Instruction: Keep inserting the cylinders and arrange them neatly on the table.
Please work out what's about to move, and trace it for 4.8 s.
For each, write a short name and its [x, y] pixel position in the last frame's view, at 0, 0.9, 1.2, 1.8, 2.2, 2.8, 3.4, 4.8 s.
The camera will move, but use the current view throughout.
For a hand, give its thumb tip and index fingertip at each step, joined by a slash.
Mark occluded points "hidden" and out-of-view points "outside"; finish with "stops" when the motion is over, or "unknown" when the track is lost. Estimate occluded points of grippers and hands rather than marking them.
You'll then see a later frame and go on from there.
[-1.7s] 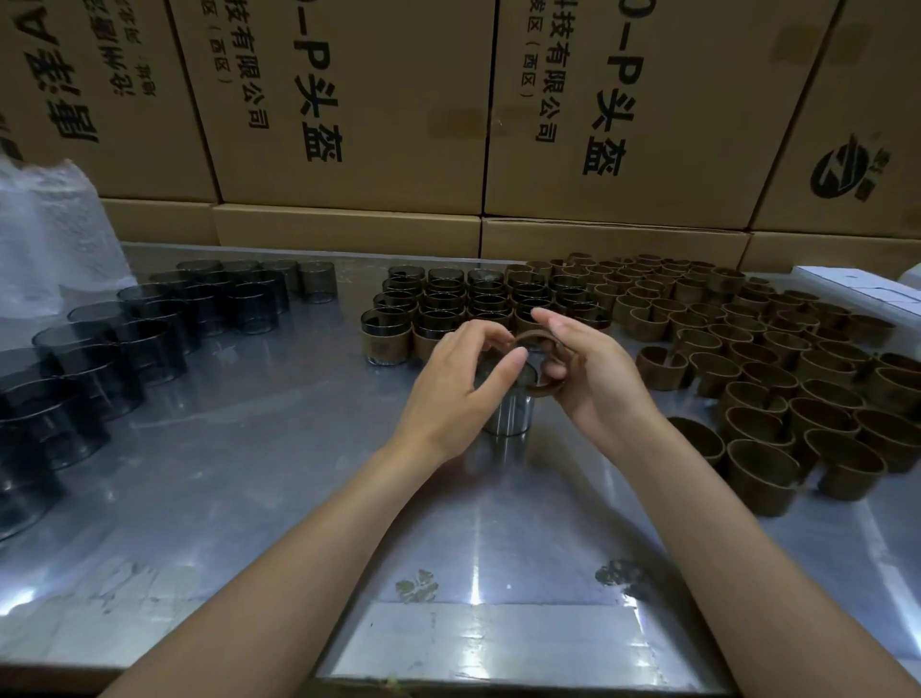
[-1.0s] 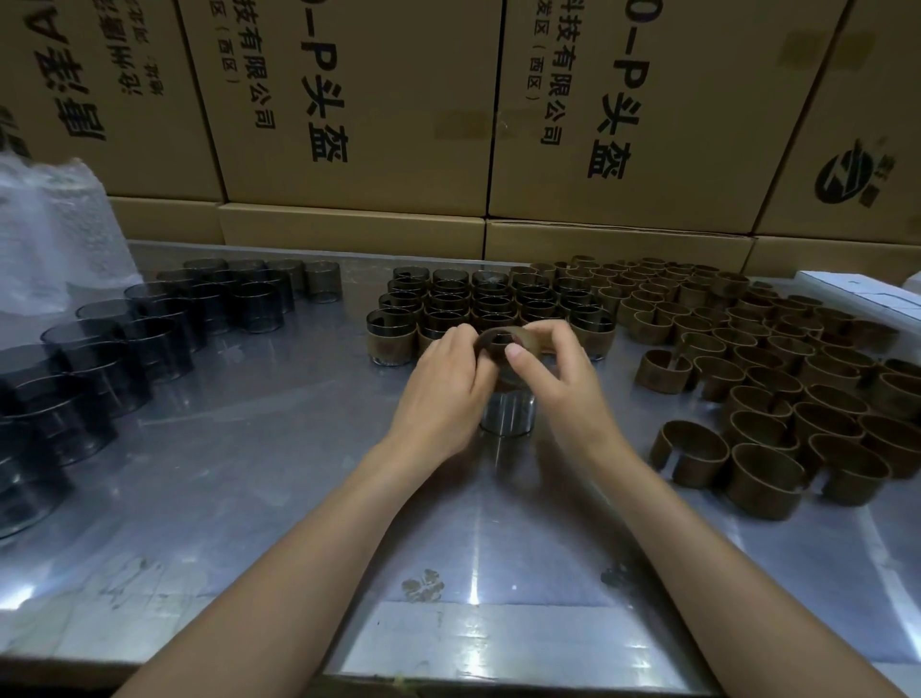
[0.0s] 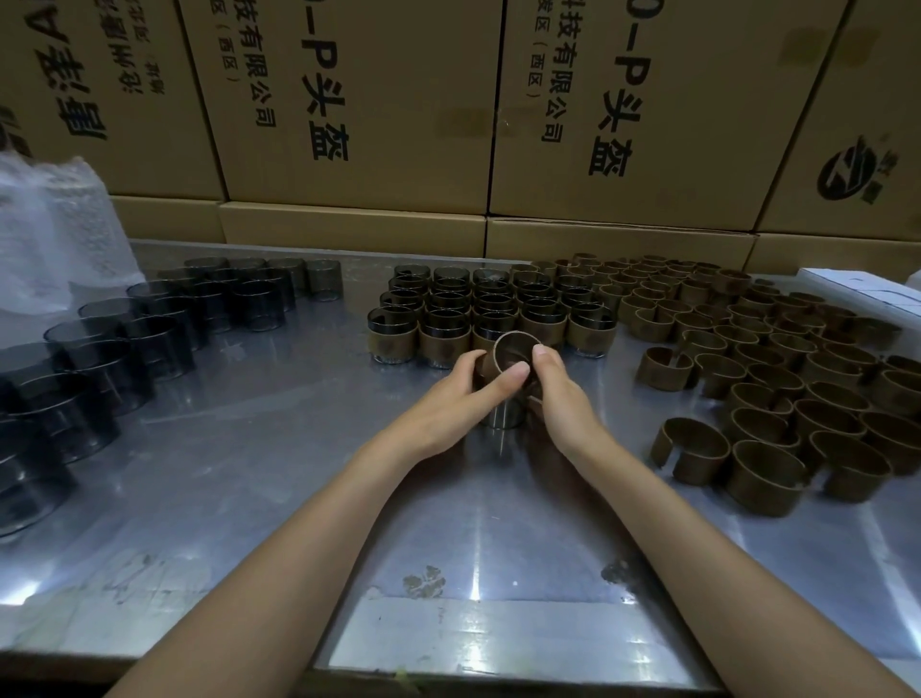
smoky black glass cylinder: [505, 400] [495, 398] [494, 395] [499, 385] [501, 376] [499, 369] [492, 369] [510, 404]
brown split sleeve: [512, 364] [507, 360] [507, 356] [512, 352] [507, 346] [505, 340] [498, 357] [511, 386]
left hand: [528, 356]/[506, 354] [506, 346]/[509, 361] [510, 352]/[532, 365] [512, 357]/[527, 358] [494, 327]/[525, 337] [477, 312]/[516, 325] [481, 324]/[497, 334] [475, 313]/[495, 388]
right hand: [535, 346]/[511, 343] [513, 347]/[496, 328] [514, 359]/[487, 338] [526, 343]/[497, 335] [523, 328]/[498, 329] [530, 326]/[506, 325] [514, 350]/[483, 381] [551, 312]/[527, 377]

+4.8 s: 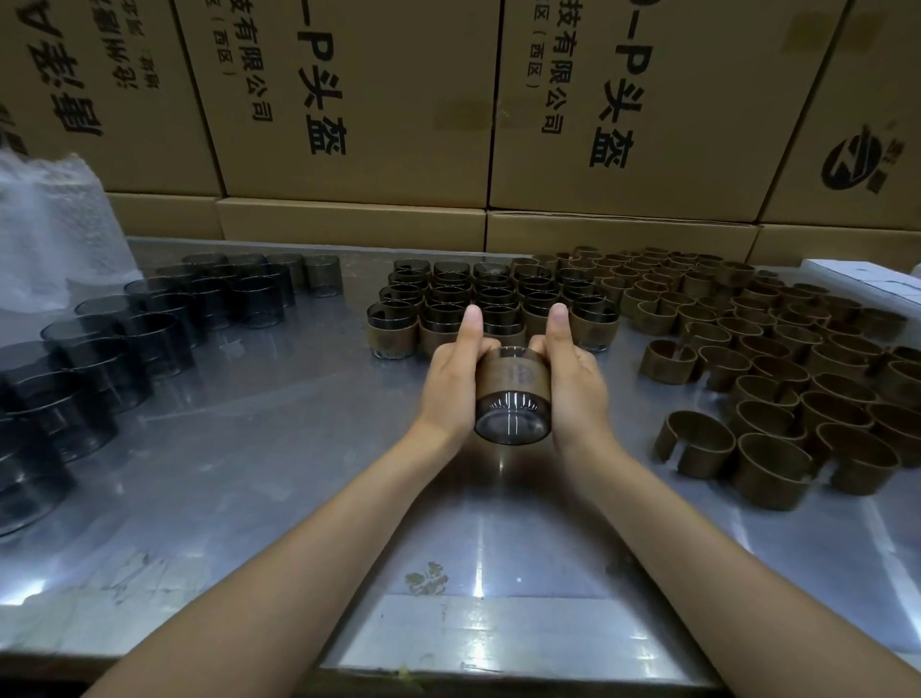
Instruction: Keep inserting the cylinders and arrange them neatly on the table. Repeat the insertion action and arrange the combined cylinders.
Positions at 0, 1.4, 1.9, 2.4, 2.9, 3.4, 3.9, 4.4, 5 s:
smoky black glass cylinder: [512, 399] [512, 385] [527, 375] [552, 345] stops
brown split sleeve: [512, 380] [512, 389] [527, 381] [552, 350] stops
smoky black glass cylinder: [260, 301] [260, 301] [260, 301] [260, 301] [260, 301] [259, 293] [268, 295] [413, 354] [482, 362]
left hand: [476, 307]/[497, 383] [507, 362]/[510, 350] [498, 351]/[491, 333] [430, 322]/[439, 326] [387, 321]/[389, 313] [289, 331]/[279, 311] [293, 330]/[282, 328] [434, 397]/[425, 402] [491, 351]/[489, 340]
right hand: [553, 305]/[529, 371] [501, 379]/[524, 341] [517, 369]/[538, 333] [545, 330]/[585, 319] [554, 324]/[593, 323] [504, 369]/[510, 383] [502, 362]/[510, 378] [502, 363]/[509, 378] [494, 330]/[483, 360]

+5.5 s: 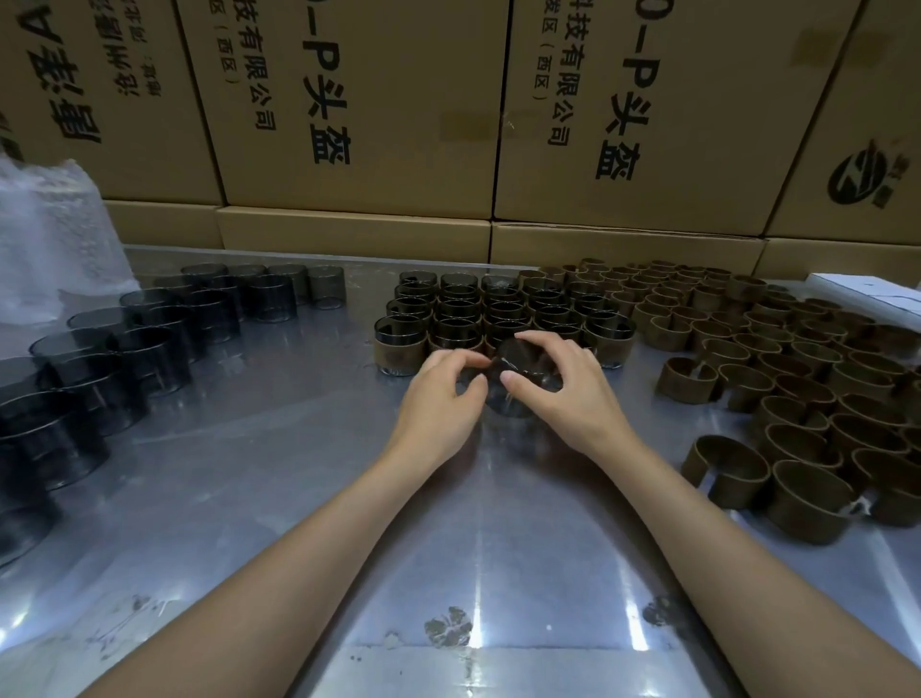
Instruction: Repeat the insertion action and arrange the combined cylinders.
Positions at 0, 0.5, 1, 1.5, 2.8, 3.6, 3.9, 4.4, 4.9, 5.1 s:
smoky black glass cylinder: [518, 376] [519, 393] [519, 393] [519, 401] [514, 404] [508, 408] [506, 394] [504, 380] [495, 357] [503, 353]
brown split sleeve: [686, 380] [700, 380] [699, 383] [551, 367] [507, 356] [504, 360] [506, 344] [503, 351] [504, 342] [506, 340]
left hand: [480, 370]/[489, 355] [469, 382]/[486, 349] [481, 377]/[508, 341] [514, 401]/[525, 354] [504, 353]/[499, 366] [503, 354]/[506, 343] [500, 338]/[504, 347] [463, 332]/[493, 344] [480, 320]/[511, 345] [480, 332]/[507, 338]
right hand: [504, 372]/[515, 335] [627, 341]/[646, 331] [635, 362]/[653, 344] [546, 314]/[538, 322] [508, 353]/[503, 342] [507, 352]/[506, 344] [514, 340]/[518, 329] [523, 333]/[525, 318] [519, 345]/[479, 359] [528, 352]/[489, 352]

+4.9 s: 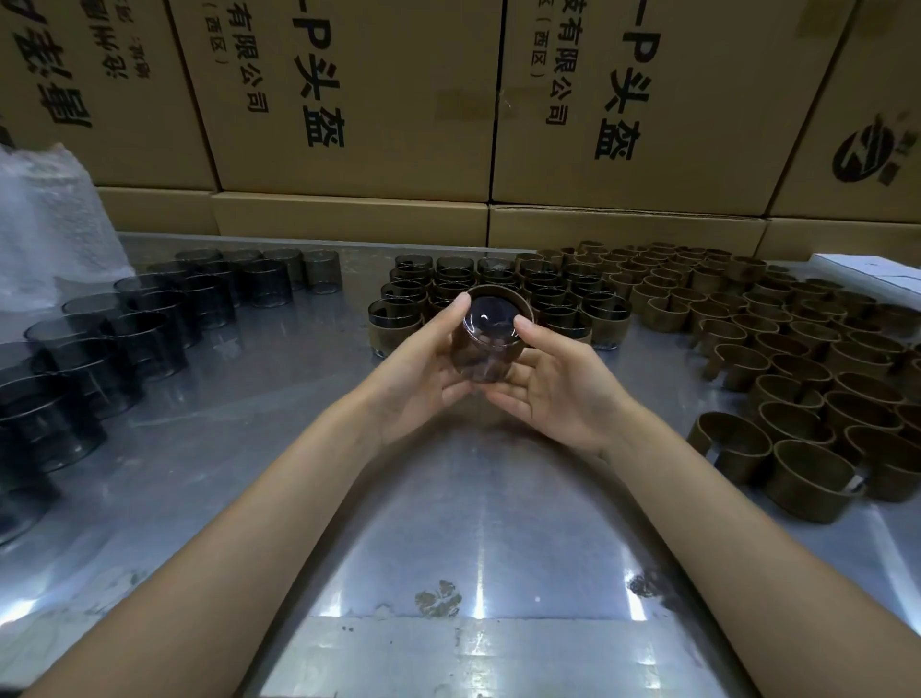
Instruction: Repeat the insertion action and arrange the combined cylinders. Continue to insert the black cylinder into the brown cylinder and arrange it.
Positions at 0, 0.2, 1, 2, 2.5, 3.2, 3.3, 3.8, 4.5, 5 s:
smoky black glass cylinder: [486, 337] [494, 332] [496, 380] [481, 380] [646, 336] [620, 342] stops
brown split sleeve: [495, 322] [497, 319] [497, 356] [482, 376] [647, 343] [620, 350] [618, 348] stops
smoky black glass cylinder: [268, 282] [268, 282] [268, 282] [268, 282] [268, 282] [268, 282] [268, 282] [265, 280] [276, 285] [332, 345]
left hand: [471, 300]/[503, 326] [470, 311]/[498, 319] [441, 278]/[506, 348] [434, 292]/[466, 358] [398, 313]/[379, 300] [403, 335]/[380, 300] [391, 333]/[369, 301] [298, 321]/[289, 300] [299, 315]/[281, 310] [413, 387]/[372, 394]
right hand: [510, 324]/[472, 341] [517, 330]/[479, 332] [532, 277]/[496, 345] [462, 357]/[497, 369] [623, 329]/[681, 291] [602, 331]/[649, 300] [605, 320]/[639, 288] [450, 395]/[441, 388] stops

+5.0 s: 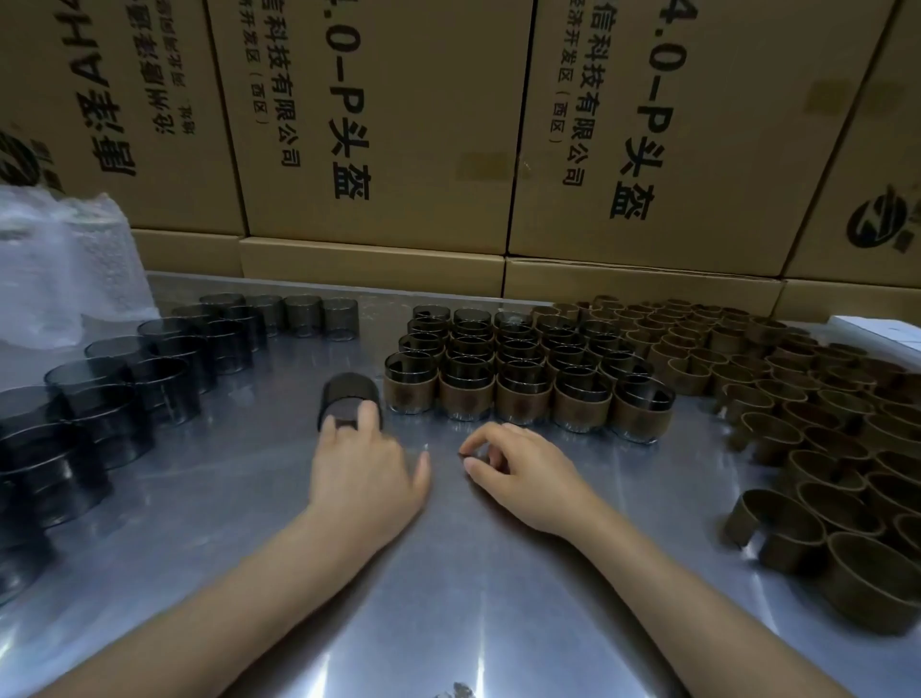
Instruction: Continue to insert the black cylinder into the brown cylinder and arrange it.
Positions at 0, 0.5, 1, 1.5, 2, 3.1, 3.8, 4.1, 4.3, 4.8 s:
smoky black glass cylinder: [350, 403] [473, 432] [535, 432] [522, 459] [530, 465] [516, 449] [507, 456] [505, 454] [508, 454] [516, 449]
brown split sleeve: [764, 438] [764, 438] [764, 438] [764, 438] [765, 434] [538, 379] [521, 413] [515, 418] [514, 422] [519, 407]
left hand: [428, 447]/[384, 451] [565, 499]/[541, 450] [518, 415]/[518, 404] [542, 455]/[527, 414] [550, 464]/[538, 422] [541, 450]/[522, 403] [525, 402]/[530, 400] [529, 425]/[522, 403] [526, 419]/[519, 403] [516, 411]/[517, 402]
right hand: [460, 455]/[457, 453] [467, 421]/[467, 404] [505, 452]/[522, 365] [556, 405]/[546, 372] [704, 446]/[745, 426] [539, 405]/[526, 385] [529, 405]/[523, 379] [519, 406]/[508, 394] [520, 405]/[509, 393] [527, 401]/[513, 391]

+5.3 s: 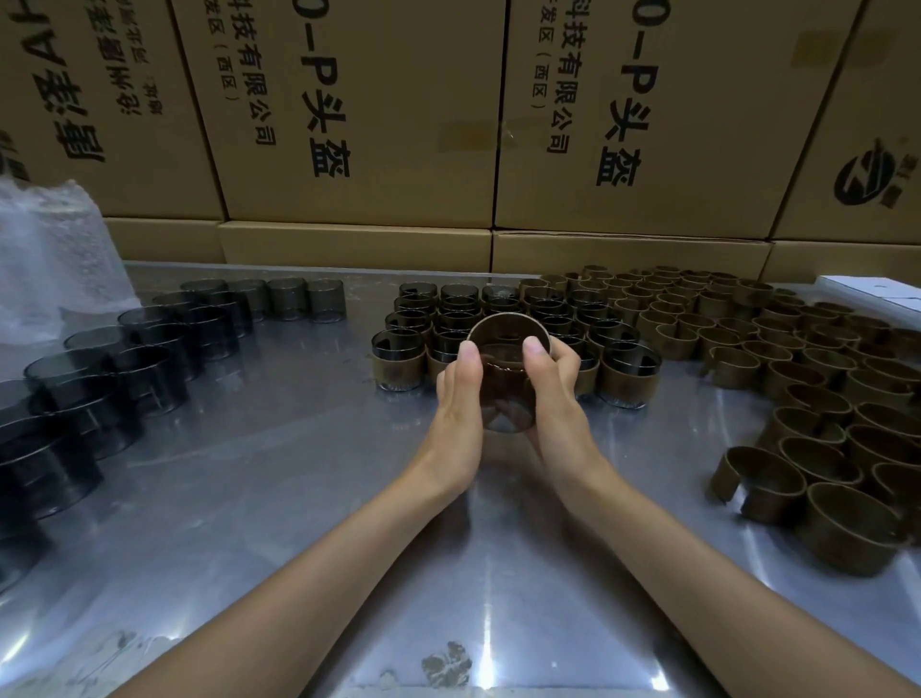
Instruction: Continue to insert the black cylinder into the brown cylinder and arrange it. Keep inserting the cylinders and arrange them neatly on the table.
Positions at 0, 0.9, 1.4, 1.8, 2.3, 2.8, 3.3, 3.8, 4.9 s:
smoky black glass cylinder: [507, 391] [503, 378] [518, 381] [504, 429] [501, 426] [456, 412] [386, 391] [389, 388] [405, 373]
brown split sleeve: [508, 350] [505, 366] [520, 376] [505, 400] [501, 401] [456, 421] [388, 400] [390, 396] [405, 383]
left hand: [470, 339]/[504, 355] [488, 351]/[509, 382] [486, 360]/[534, 370] [460, 324]/[489, 399] [488, 328]/[484, 402] [473, 430]/[441, 404] [397, 398]/[359, 331] [406, 403]/[362, 330] [432, 396]/[406, 337]
right hand: [521, 342]/[522, 332] [526, 346]/[487, 367] [576, 357]/[502, 361] [524, 332]/[501, 394] [537, 327]/[516, 394] [506, 370]/[490, 386] [529, 362]/[518, 370] [541, 363]/[540, 361] [527, 380]/[590, 341]

